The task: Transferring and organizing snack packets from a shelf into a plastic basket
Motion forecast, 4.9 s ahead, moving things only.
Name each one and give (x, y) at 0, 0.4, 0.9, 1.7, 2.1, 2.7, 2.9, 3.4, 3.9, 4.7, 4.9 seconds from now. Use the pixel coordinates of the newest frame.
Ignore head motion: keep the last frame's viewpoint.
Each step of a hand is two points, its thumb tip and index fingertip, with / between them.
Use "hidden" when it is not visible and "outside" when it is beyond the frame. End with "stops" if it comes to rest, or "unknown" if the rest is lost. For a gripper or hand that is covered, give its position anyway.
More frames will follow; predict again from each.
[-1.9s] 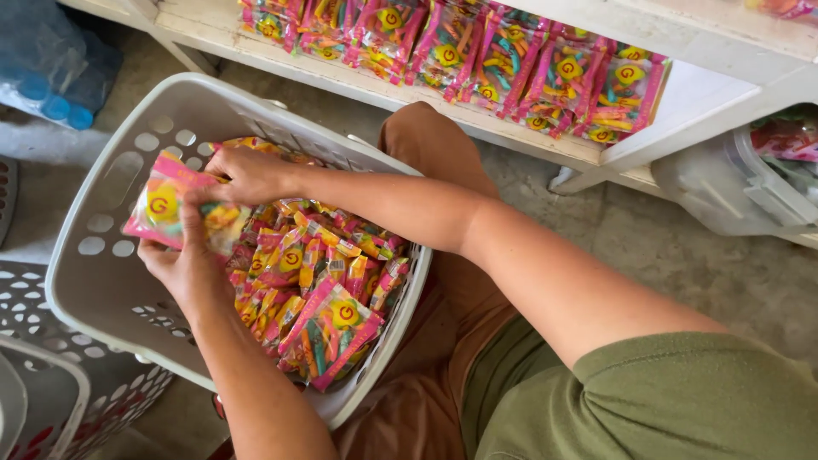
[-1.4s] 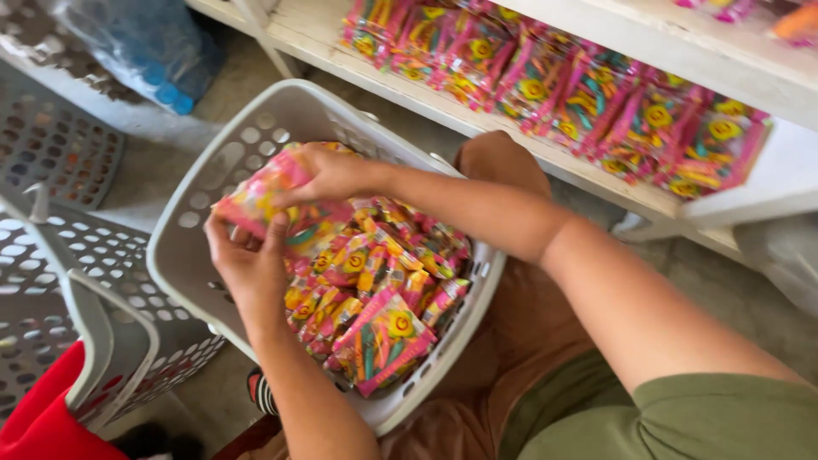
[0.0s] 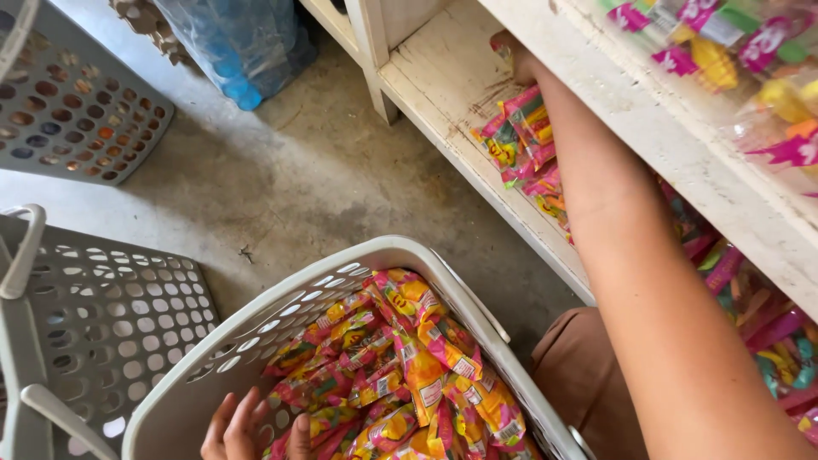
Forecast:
pink gummy candy packet: (504, 49) (527, 51) stops
left hand: (300, 418)/(251, 397) (294, 427)/(251, 399) outside/(221, 447) outside/(250, 455) outside outside outside outside outside outside outside
right hand: (522, 77)/(493, 40) (454, 116)/(480, 84) (352, 356)/(349, 341) outside outside outside outside outside outside outside outside

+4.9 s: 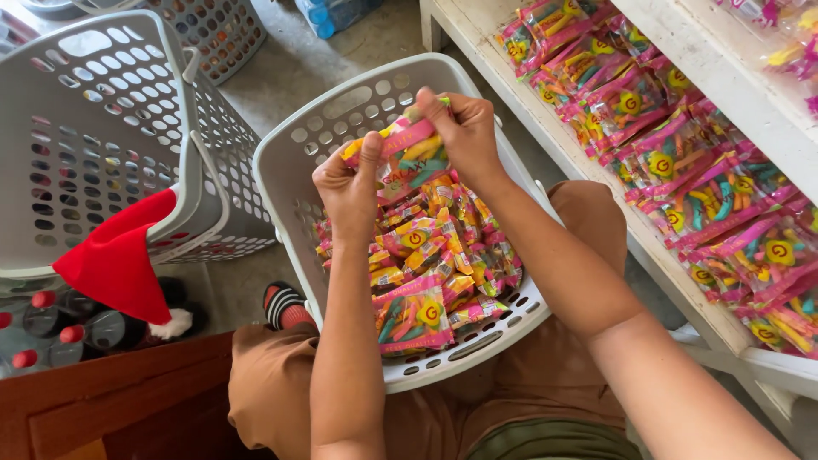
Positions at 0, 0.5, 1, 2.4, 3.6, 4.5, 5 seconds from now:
pink gummy candy packet: (403, 151) (389, 135) (401, 160) (369, 140) outside (496, 6) (496, 6)
left hand: (378, 134)/(387, 164) (356, 144)/(339, 133) (370, 140)/(381, 150) (361, 144)/(366, 147) (391, 135)/(375, 111) (375, 115)/(373, 103) (314, 127)/(311, 122)
right hand: (424, 91)/(414, 117) (396, 128)/(402, 116) (395, 122)/(414, 145) (430, 85)/(420, 82) outside outside (381, 176)/(388, 168)

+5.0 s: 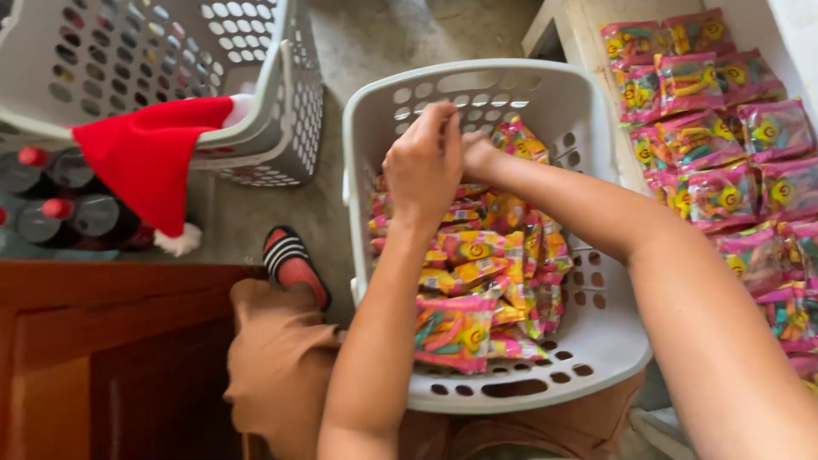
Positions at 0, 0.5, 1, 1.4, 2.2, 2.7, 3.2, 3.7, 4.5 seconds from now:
pink gummy candy packet: hidden (515, 172) (543, 223) (597, 220) (510, 183) (583, 205) (583, 212) (582, 195) (598, 243)
left hand: (455, 120)/(453, 113) (472, 146)/(473, 139) (541, 230)/(528, 177) (565, 217)/(543, 179) (436, 137)/(446, 139) (489, 156)/(456, 117) (500, 155)/(495, 162) (488, 150)/(479, 156) (526, 173)/(532, 201)
right hand: (459, 182)/(469, 177) (509, 203)/(509, 177) (546, 188)/(566, 140) (557, 165)/(564, 168) (686, 140)/(604, 168) (530, 192)/(549, 161) (606, 138)/(596, 138) (582, 171)/(577, 152) (625, 150)/(595, 180)

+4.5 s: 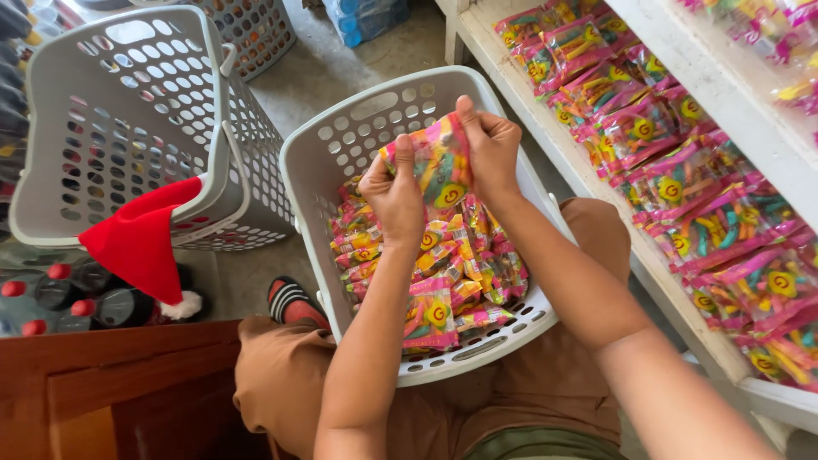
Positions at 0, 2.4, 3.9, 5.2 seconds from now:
pink gummy candy packet: (435, 164) (553, 13) (572, 11) (572, 11)
left hand: (393, 140)/(408, 158) (411, 144)/(410, 139) (380, 147)/(381, 138) (434, 163)/(409, 147)
right hand: (470, 100)/(461, 129) (560, 4)/(568, 3) unknown

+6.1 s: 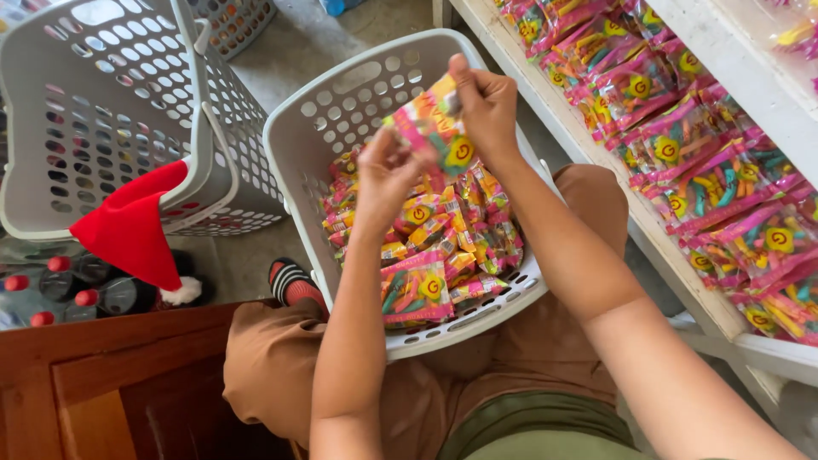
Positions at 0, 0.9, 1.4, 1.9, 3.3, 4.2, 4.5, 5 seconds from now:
pink gummy candy packet: (438, 132) (391, 172) (355, 149) (399, 166) outside outside stops
pink gummy candy packet: hidden hidden hidden hidden hidden hidden (441, 103) (352, 117)
left hand: (431, 151)/(423, 130) (400, 135)/(378, 113) (315, 117)/(325, 135) (411, 183)/(390, 158) (369, 116)/(323, 90) (364, 129)/(331, 101) (359, 136)/(338, 115) (369, 136)/(348, 136)
right hand: (454, 64)/(452, 111) (396, 142)/(399, 154) (403, 114)/(401, 119) (410, 183)/(411, 145) outside (414, 106)/(428, 103) (442, 109)/(448, 106) (390, 92)/(407, 50)

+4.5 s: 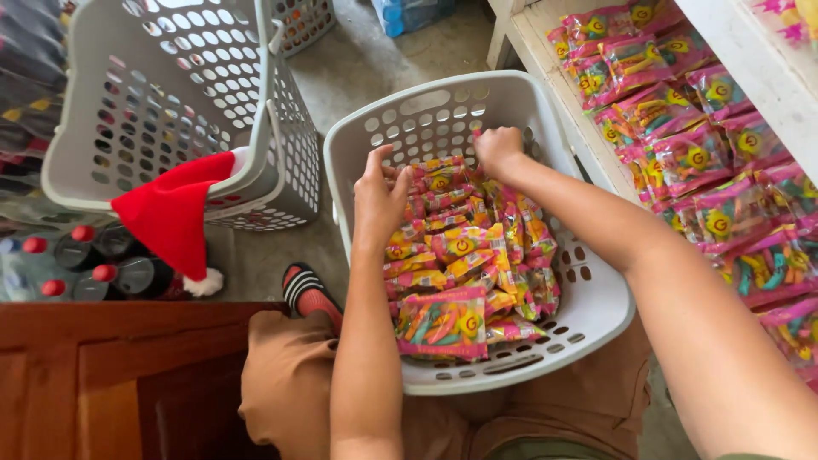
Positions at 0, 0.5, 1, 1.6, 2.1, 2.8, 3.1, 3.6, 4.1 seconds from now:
pink gummy candy packet: (483, 147) (409, 156) (477, 138) (465, 167) (491, 151) (446, 135) (471, 129) (540, 103) (427, 127)
left hand: (411, 173)/(394, 150) (423, 177)/(401, 171) (483, 155)/(460, 137) (459, 147)/(456, 151) (508, 180)/(486, 157) (484, 164)/(478, 163) (504, 169)/(508, 176) (501, 169)/(488, 149) (433, 144)/(426, 143)
right hand: (483, 153)/(488, 151) (454, 142)/(476, 105) (475, 157)/(489, 141) (465, 143)/(478, 145) (534, 105)/(508, 134) (493, 118)/(484, 144) (524, 101)/(512, 144) (606, 78)/(565, 101) (517, 104)/(511, 89)

